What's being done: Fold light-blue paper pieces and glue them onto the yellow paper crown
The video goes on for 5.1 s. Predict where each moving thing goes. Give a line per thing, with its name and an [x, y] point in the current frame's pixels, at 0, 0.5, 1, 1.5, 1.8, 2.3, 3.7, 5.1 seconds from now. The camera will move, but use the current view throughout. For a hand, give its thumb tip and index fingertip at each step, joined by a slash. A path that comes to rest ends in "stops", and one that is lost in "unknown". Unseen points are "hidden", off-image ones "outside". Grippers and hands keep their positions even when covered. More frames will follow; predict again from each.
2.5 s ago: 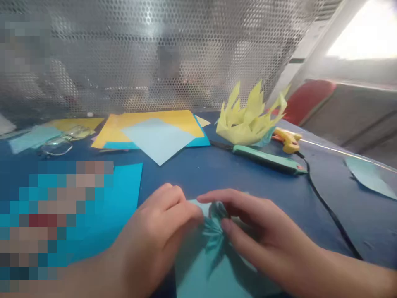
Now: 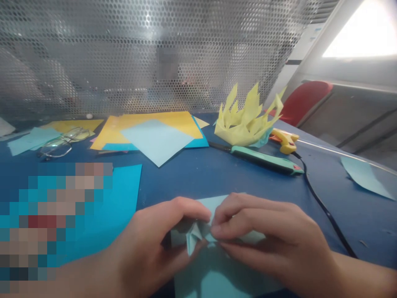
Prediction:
small folded light-blue paper piece: [202, 233] [204, 225] [206, 235] [206, 240] [205, 240] [201, 224] [202, 203] [202, 206]
left hand: [200, 240]/[212, 223] [199, 231]/[211, 211] [199, 238]/[211, 228] [203, 247]/[208, 240] [205, 249]/[209, 246] [203, 232]/[195, 190] [195, 223]/[203, 229] [195, 227]/[200, 236]
right hand: [218, 235]/[218, 247] [226, 220]/[217, 227] [225, 230]/[220, 237] [221, 235]/[225, 244] [221, 243]/[230, 257] [215, 244]/[218, 250] [211, 221]/[202, 223] [211, 225]/[201, 229]

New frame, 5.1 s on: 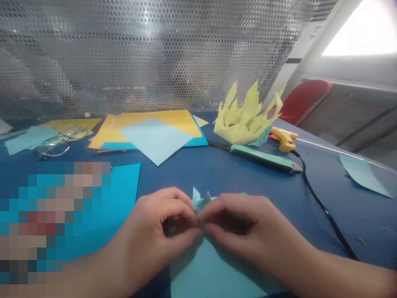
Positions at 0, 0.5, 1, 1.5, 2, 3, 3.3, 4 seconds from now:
small folded light-blue paper piece: [200, 204] [200, 207] [203, 209] [209, 215] [196, 197] [198, 213] [198, 216] [197, 218]
left hand: [194, 225]/[198, 235] [193, 226]/[198, 238] [189, 232]/[188, 248] [190, 197]/[183, 199] [193, 197]/[186, 196] [203, 220]/[200, 220] [197, 210]/[203, 219] [190, 208]/[186, 204]
right hand: [210, 224]/[200, 227] [209, 222]/[203, 229] [206, 228]/[205, 240] [231, 223]/[230, 244] [219, 210]/[218, 216] [215, 219]/[203, 222] [214, 214]/[206, 220] [208, 213]/[200, 218]

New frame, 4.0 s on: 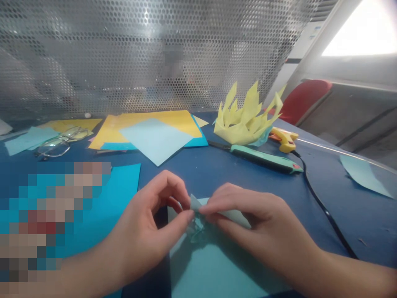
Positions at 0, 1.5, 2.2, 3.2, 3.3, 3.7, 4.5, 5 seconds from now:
small folded light-blue paper piece: [197, 219] [202, 218] [203, 218] [205, 204] [206, 202] [201, 195] stops
left hand: [190, 209]/[187, 205] [196, 215]/[208, 212] [197, 216]/[204, 217] [186, 193]/[184, 208] [187, 194]/[187, 202] [189, 215]/[196, 226] [189, 209]/[192, 215] [197, 214]/[202, 216]
right hand: [209, 213]/[201, 219] [213, 212]/[205, 218] [213, 211]/[209, 218] [201, 222]/[201, 215] [203, 217]/[210, 218] [212, 205]/[214, 210] [213, 212]/[215, 219] [214, 217]/[210, 224]

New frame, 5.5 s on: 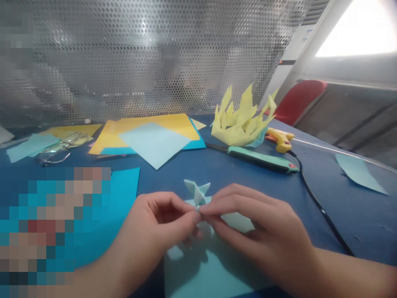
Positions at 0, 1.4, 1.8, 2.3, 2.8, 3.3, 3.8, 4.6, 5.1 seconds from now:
small folded light-blue paper piece: [198, 199] [194, 196] [195, 197] [195, 198] [199, 199] [202, 202] [202, 202] [202, 202] [206, 206]
left hand: [206, 216]/[196, 223] [200, 207]/[191, 218] [201, 210]/[189, 222] [202, 212]/[190, 220] [203, 206]/[194, 222] [207, 228]/[197, 220] [208, 221]/[196, 221] [203, 206]/[197, 223] [199, 223]/[202, 210]
right hand: [209, 215]/[204, 218] [220, 228]/[199, 229] [218, 230]/[198, 233] [210, 239]/[202, 233] [206, 214]/[211, 227] [204, 219]/[217, 231] [204, 220]/[218, 236] [224, 233]/[198, 234] [221, 226]/[212, 231]

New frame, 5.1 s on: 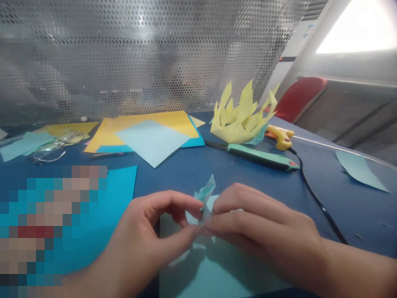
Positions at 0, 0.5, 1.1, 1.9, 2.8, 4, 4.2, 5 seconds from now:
small folded light-blue paper piece: [205, 205] [201, 203] [201, 206] [196, 208] [202, 198] [181, 196] [185, 198] [192, 196]
left hand: [198, 224]/[200, 210] [200, 223]/[202, 210] [190, 217]/[197, 206] [184, 226]/[208, 204] [182, 206]/[200, 188] [181, 200]/[179, 182] [188, 202]/[186, 193] [195, 203]/[185, 211]
right hand: [220, 227]/[210, 232] [220, 231]/[212, 241] [225, 233]/[207, 238] [219, 228]/[257, 242] [222, 187]/[256, 190] [203, 223]/[192, 212] [197, 233]/[188, 221] [215, 213]/[199, 219]

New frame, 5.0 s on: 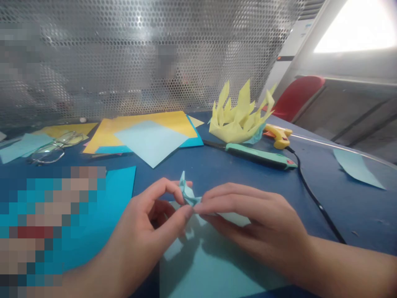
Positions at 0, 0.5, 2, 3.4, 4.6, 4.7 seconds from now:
small folded light-blue paper piece: [189, 195] [194, 196] [194, 209] [194, 214] [201, 227] [194, 221]
left hand: [192, 202]/[183, 210] [191, 208]/[193, 217] [187, 218]/[198, 232] [184, 215]/[200, 215] [182, 227]/[207, 223] [185, 220]/[204, 194]
right hand: [211, 211]/[195, 217] [206, 210]/[200, 218] [201, 218]/[205, 223] [198, 211]/[198, 219] [211, 219]/[209, 238] [206, 218]/[210, 234]

